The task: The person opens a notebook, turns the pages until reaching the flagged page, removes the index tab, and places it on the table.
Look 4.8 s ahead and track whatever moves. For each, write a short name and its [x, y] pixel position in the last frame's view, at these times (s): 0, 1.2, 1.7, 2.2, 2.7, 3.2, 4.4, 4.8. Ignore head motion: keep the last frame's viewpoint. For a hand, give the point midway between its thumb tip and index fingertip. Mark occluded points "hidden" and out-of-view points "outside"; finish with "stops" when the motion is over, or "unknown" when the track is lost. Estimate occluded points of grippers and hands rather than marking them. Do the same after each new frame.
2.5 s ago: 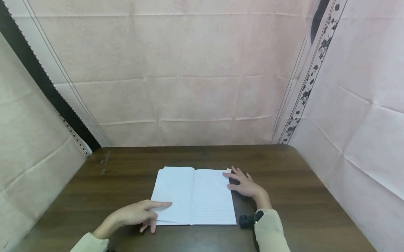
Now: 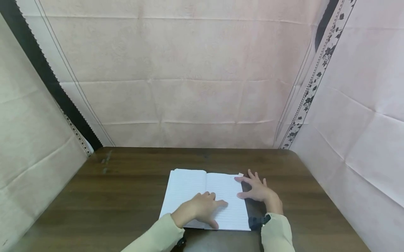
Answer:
white lined notebook: [205, 200] [205, 196] [205, 196] [205, 196] [206, 195] [206, 195] [206, 192] [206, 192]
left hand: [221, 217] [228, 216] [225, 189] [214, 179] [197, 182] [184, 190] [203, 199] [213, 206]
right hand: [235, 187] [237, 181] [239, 177] [236, 183] unknown

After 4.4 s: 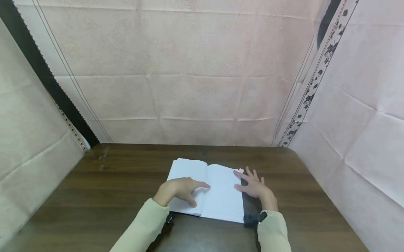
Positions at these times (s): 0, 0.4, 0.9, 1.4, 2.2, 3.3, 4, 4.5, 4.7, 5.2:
left hand: [201, 197] [211, 204] [221, 209] [222, 209] [222, 207] [217, 206] [215, 208] [214, 187] [218, 177] [202, 181]

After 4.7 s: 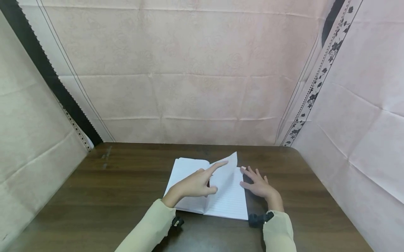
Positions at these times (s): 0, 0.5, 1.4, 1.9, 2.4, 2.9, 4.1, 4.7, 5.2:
left hand: [220, 176] [205, 181] [180, 192] [179, 192] [196, 194] [207, 200] [219, 207] [223, 189] [223, 182]

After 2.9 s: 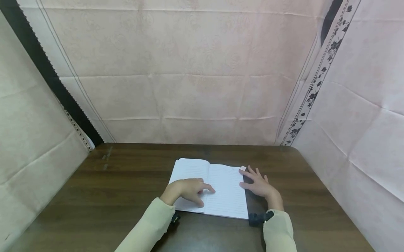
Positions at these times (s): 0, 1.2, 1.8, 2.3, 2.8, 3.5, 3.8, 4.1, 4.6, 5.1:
left hand: [207, 199] [219, 206] [223, 188] [223, 181] [209, 182] [190, 187] [182, 192] [180, 195] [188, 191] [204, 197]

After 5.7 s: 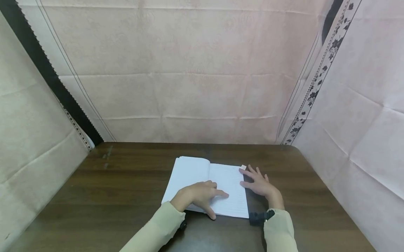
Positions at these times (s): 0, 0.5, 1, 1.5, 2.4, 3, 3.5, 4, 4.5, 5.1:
left hand: [221, 208] [224, 207] [223, 207] [224, 184] [200, 171] [183, 192] [185, 189] [187, 182] [200, 190] [215, 203]

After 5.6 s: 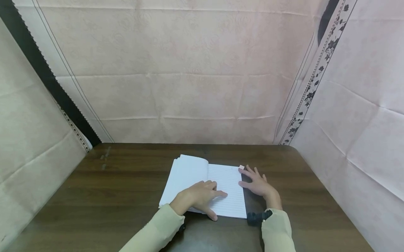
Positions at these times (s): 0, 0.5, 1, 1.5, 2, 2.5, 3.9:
left hand: [221, 207] [220, 205] [221, 180] [214, 179] [202, 177] [186, 187] [199, 187]

